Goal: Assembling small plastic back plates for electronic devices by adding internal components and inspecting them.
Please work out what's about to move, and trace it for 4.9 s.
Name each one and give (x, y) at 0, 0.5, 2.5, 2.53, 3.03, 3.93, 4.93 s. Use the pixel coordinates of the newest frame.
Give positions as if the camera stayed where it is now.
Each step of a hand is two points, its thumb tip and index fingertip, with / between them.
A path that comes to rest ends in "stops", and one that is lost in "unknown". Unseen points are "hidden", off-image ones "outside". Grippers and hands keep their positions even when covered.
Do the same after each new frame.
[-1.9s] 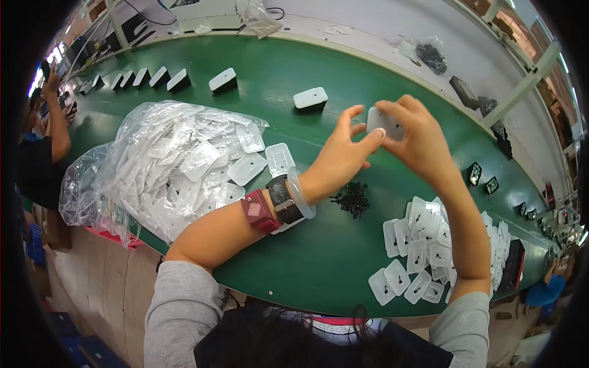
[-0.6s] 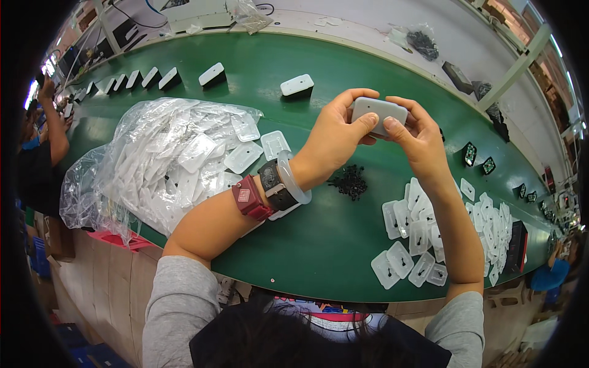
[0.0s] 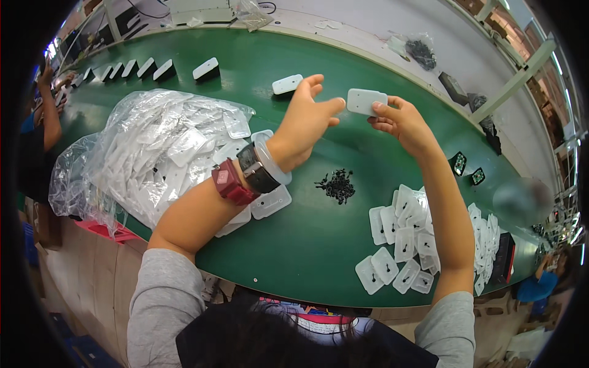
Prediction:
black device with white cover: (366, 102) (354, 114) hidden hidden (341, 110) stops
white plastic back plate: (271, 201) (271, 201) (381, 134) (383, 130) (379, 131) (369, 160) (375, 177)
small black plastic pin: hidden hidden hidden hidden hidden (404, 168) (381, 175)
left hand: (342, 100)/(327, 82) (308, 49)/(296, 38) (361, 132)/(367, 119) (363, 135)/(368, 122) (363, 134)/(365, 125) (364, 171)/(380, 148) (366, 190)/(393, 172)
right hand: (375, 107)/(371, 101) (362, 108)/(361, 109) (362, 195)/(361, 190) (361, 197)/(361, 191) (355, 203)/(355, 198) (410, 174)/(409, 167) (391, 181)/(391, 173)

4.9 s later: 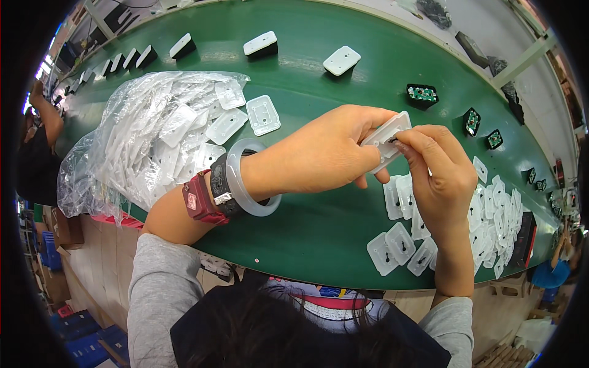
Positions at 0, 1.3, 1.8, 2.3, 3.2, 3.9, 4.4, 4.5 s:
white plastic back plate: (386, 142) (388, 141) (386, 149) (386, 151) (394, 133) (413, 111) (415, 119) (415, 120)
small black plastic pin: (393, 140) (397, 138) (391, 146) (388, 148) (398, 130) (429, 121) (428, 126) (428, 126)
left hand: (373, 158)/(407, 136) (372, 153)/(394, 140) (365, 158)/(383, 148) (371, 169)/(378, 148) (371, 117)/(381, 115) (385, 125)/(398, 93) (391, 108)/(398, 102) (390, 104)/(398, 100)
right hand: (405, 147)/(405, 137) (406, 141)/(401, 129) (398, 149)/(394, 138) (391, 153)/(391, 142) (396, 159)/(407, 125) (417, 151)/(441, 104) (457, 124)/(442, 103) (460, 122)/(442, 103)

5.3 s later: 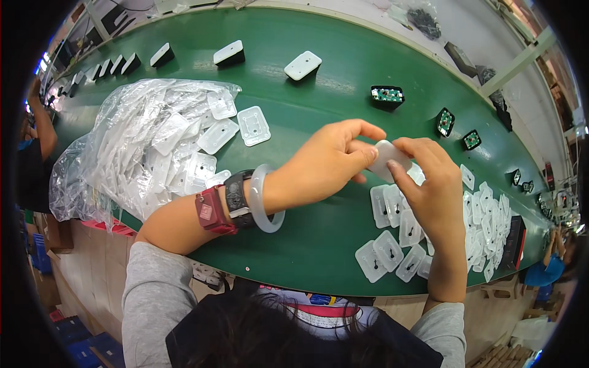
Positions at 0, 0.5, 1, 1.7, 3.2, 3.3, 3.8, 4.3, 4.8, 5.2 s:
white plastic back plate: (389, 161) (390, 110) (381, 90) (378, 89) (374, 89) (373, 89) (365, 86) (368, 85) (367, 82) (390, 90)
black housing with circuit board: (387, 97) (387, 97) (387, 97) (387, 97) (387, 97) (387, 97) (387, 97) (377, 94) (376, 91) (402, 110)
left hand: (374, 152)/(380, 142) (366, 148)/(363, 129) (378, 191)/(382, 159) (381, 191)/(390, 164) (383, 196)/(393, 169) (384, 197)/(393, 169) (390, 206)/(402, 183) (396, 261)/(404, 256) (387, 167)/(391, 140) (373, 108)/(375, 80)
right hand: (395, 173)/(400, 136) (399, 132)/(389, 96) (390, 104)/(381, 83) (383, 104)/(377, 82) (394, 109)/(386, 90) (396, 112)/(386, 91) (380, 138)/(367, 107) (379, 98)/(365, 80) (373, 101)/(360, 83) (393, 116)/(379, 83)

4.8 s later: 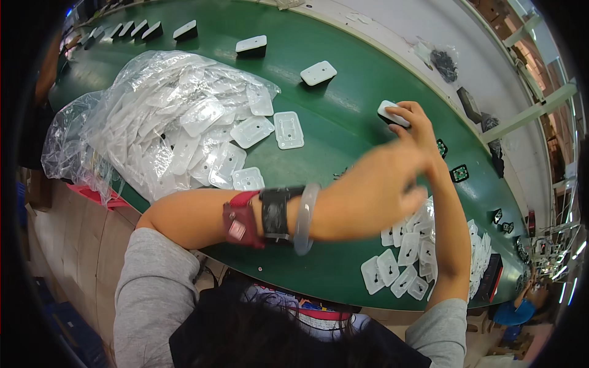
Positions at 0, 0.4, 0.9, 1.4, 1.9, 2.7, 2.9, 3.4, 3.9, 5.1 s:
white plastic back plate: (394, 113) (431, 132) (445, 160) (444, 162) (422, 143) (372, 103) (371, 102) (371, 102) (366, 100) (404, 105)
black housing with circuit board: (391, 121) (426, 146) (448, 146) (447, 148) (427, 135) (371, 111) (370, 111) (370, 111) (364, 110) (397, 115)
white plastic back plate: (288, 130) (288, 130) (288, 130) (288, 130) (288, 130) (288, 130) (288, 130) (303, 147) (308, 149) (312, 150)
left hand: (413, 193)/(421, 172) (412, 143)/(412, 118) (426, 166)/(434, 123) (422, 162)/(429, 130) (403, 141)/(401, 115) (378, 22)/(369, 7) (336, 64)/(331, 49) (283, 152)/(300, 121) (288, 152)/(312, 127) (371, 118)/(387, 101)
right hand: (393, 131)/(386, 113) (420, 151)/(422, 124) (430, 183)/(457, 132) (432, 180)/(450, 132) (421, 158)/(425, 121) (373, 102)/(371, 98) (387, 102)/(391, 94) (390, 151)/(389, 134) (374, 115)/(365, 86) (391, 138)/(400, 97)

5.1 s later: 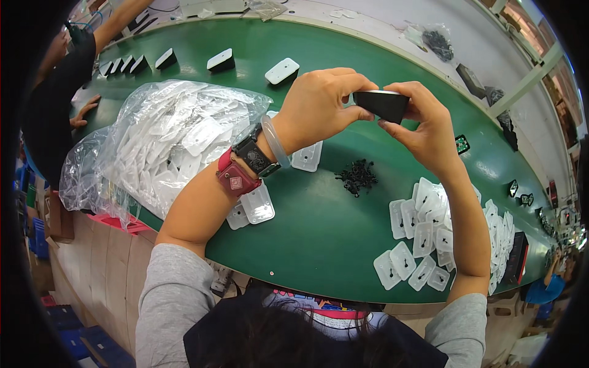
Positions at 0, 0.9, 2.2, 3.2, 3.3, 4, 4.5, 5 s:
white plastic back plate: (381, 93) (363, 80) (355, 87) stops
black housing with circuit board: (382, 105) (365, 90) hidden (354, 96) stops
white plastic back plate: (307, 155) (307, 155) (369, 112) (404, 126) (404, 126) (410, 140) (406, 144) (402, 148)
small black plastic pin: hidden hidden hidden hidden hidden (414, 148) (408, 152) (405, 156)
left hand: (360, 112)/(372, 93) (318, 85)/(324, 59) (353, 136)/(357, 129) (415, 168)/(416, 132) (416, 168)/(416, 133) (405, 179)/(419, 154) (401, 188)/(413, 143) (404, 185)/(409, 127)
right hand: (385, 129)/(385, 86) (371, 77)/(362, 81) (384, 158)/(378, 150) (376, 162)/(368, 155) (376, 162)/(369, 156) (413, 166)/(417, 155) (415, 166)/(416, 158) (414, 171)/(415, 160)

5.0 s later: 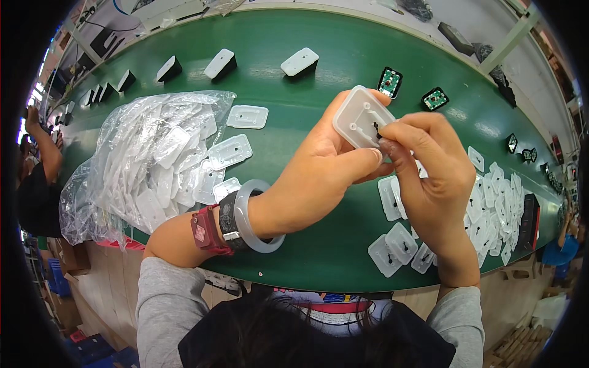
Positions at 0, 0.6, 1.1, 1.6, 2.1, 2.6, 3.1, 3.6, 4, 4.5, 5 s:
white plastic back plate: (365, 121) (378, 133) (370, 125) (371, 141) (385, 118) (372, 71) (376, 115) (378, 75) (372, 78) (369, 76) (365, 77)
small black plastic pin: (377, 130) (388, 137) (379, 132) (385, 119) (392, 107) (375, 60) (379, 107) hidden hidden hidden hidden
left hand: (380, 165)/(379, 94) (399, 174)/(392, 93) (384, 159)/(396, 97) (370, 131)/(398, 89) (356, 127)/(358, 94) (355, 94)/(351, 82) (362, 134)/(360, 123) (367, 165)/(372, 125) (368, 171)/(377, 133) (370, 172)/(382, 141) (371, 173)/(384, 144)
right hand: (392, 146)/(390, 133) (386, 147)/(385, 145) (380, 151)/(375, 123) (371, 185)/(388, 98) (377, 170)/(405, 87) (405, 138)/(445, 70) (385, 147)/(393, 91) (380, 91)/(385, 65) (374, 96)/(379, 70) (378, 96)/(381, 65) (377, 99)/(374, 73)

